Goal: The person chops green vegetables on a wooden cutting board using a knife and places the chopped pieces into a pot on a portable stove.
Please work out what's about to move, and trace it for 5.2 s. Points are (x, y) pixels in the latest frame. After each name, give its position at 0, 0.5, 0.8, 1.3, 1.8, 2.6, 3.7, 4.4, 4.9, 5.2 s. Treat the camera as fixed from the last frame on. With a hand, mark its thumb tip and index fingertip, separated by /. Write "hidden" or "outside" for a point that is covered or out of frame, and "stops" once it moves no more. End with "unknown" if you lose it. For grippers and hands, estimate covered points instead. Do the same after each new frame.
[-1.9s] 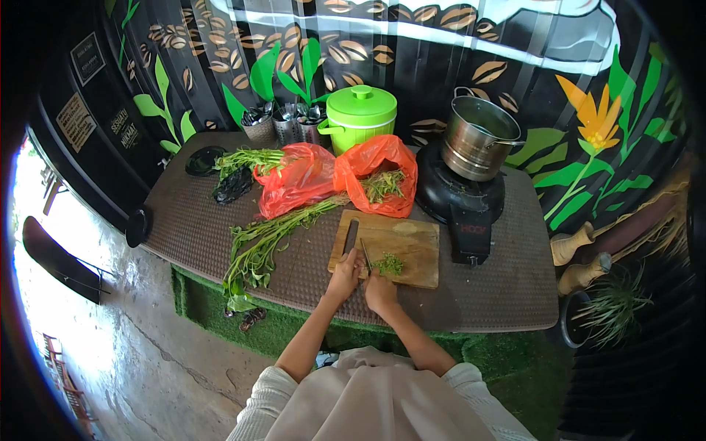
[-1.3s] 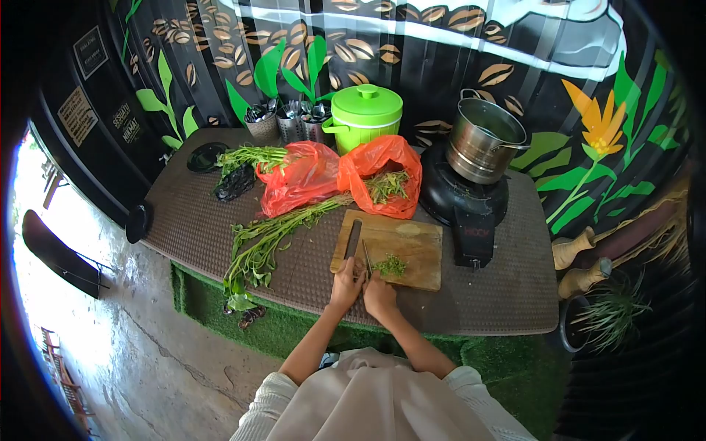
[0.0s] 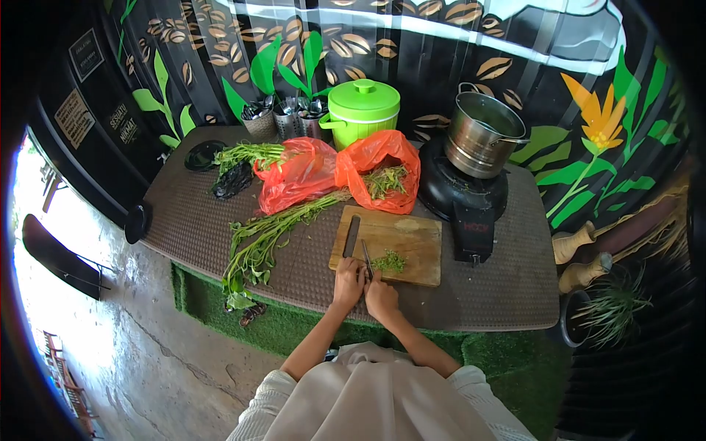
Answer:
black-handled kitchen knife: (367, 262) (388, 263) (389, 266) (392, 263) (396, 272) (390, 277) (397, 273) (397, 275) (401, 243) (405, 244)
left hand: (363, 269)/(362, 268) (379, 260)/(375, 257) (384, 253)/(374, 252) (386, 262)/(381, 254) (374, 260)/(372, 259) (390, 260)/(387, 260) (364, 282)/(364, 280) (373, 283)/(373, 281) (380, 270)/(387, 263) (377, 268)/(383, 260)
right hand: (367, 283)/(377, 281) (388, 275)/(387, 278) (390, 277)/(389, 284) (395, 274)/(391, 283) (395, 280)/(402, 275) (392, 286)/(396, 273) (403, 291)/(410, 286) (402, 294)/(410, 289) (392, 258)/(398, 267) (395, 258)/(397, 264)

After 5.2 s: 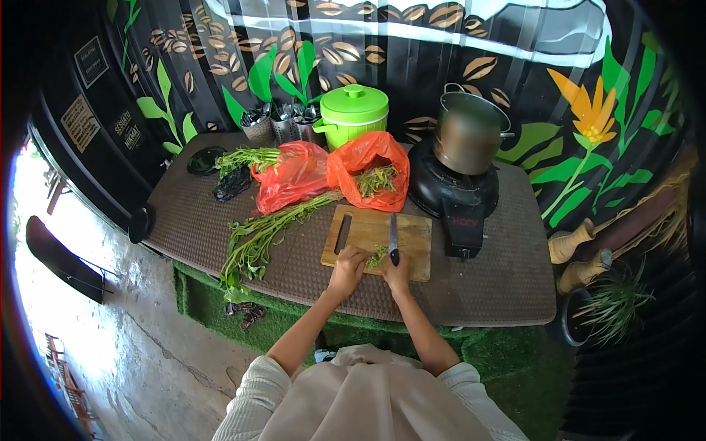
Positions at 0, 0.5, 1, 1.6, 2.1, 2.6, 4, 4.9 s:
black-handled kitchen knife: (394, 239) (392, 236) (396, 235) (399, 263) (385, 264) (385, 249) (501, 110) (501, 109)
pile of chopped greens: (376, 257) (378, 257) (379, 257) (380, 258) (378, 257) (382, 246) (487, 109) (480, 119)
left hand: (365, 260)/(370, 253) (368, 255)/(372, 250) (367, 258)/(368, 254) (373, 273)/(371, 246) (376, 265)/(380, 247) (378, 251)/(379, 235) (480, 106)/(482, 101) (485, 108)/(485, 107)
right hand: (384, 253)/(387, 259) (382, 250)/(386, 254) (390, 251)/(394, 255) (399, 275)/(408, 280) (383, 272)/(391, 278) (388, 260)/(389, 270) (502, 116)/(507, 131) (503, 115)/(508, 130)

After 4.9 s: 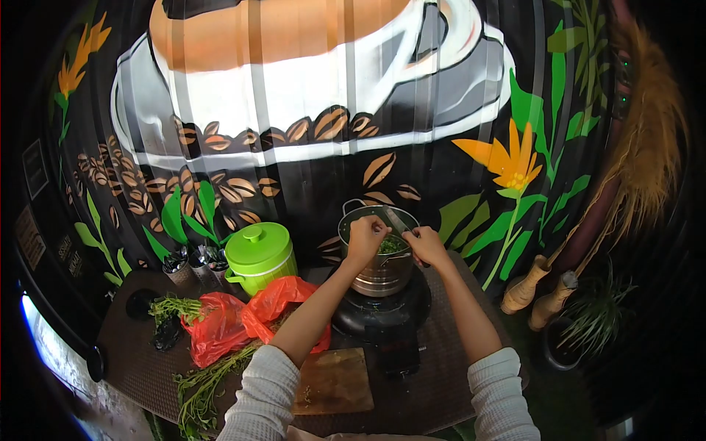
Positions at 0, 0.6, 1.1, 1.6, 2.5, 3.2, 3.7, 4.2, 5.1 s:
black-handled kitchen knife: (400, 226) (380, 242) (348, 363) (329, 391) (331, 403) (314, 404) (312, 400) (339, 299) (381, 213)
small pinch of chopped green bits: (306, 395) (306, 395) (306, 395) (306, 395) (305, 400) (302, 405) (301, 399) (329, 293) (374, 209)
left hand: (382, 230)/(383, 229) (360, 226)/(354, 227) (284, 365)/(283, 365) (287, 400)/(285, 401) (299, 395)/(301, 392) (305, 411)/(304, 396) (304, 399)/(304, 392) (332, 290)/(333, 279) (360, 214)/(366, 205)
right hand: (404, 233)/(413, 247) (393, 262)/(402, 249) (357, 371)/(363, 365) (343, 397)/(349, 392) (341, 414)/(347, 408) (318, 416)/(326, 415) (318, 410)/(325, 409) (348, 311)/(357, 313) (389, 221)/(396, 221)

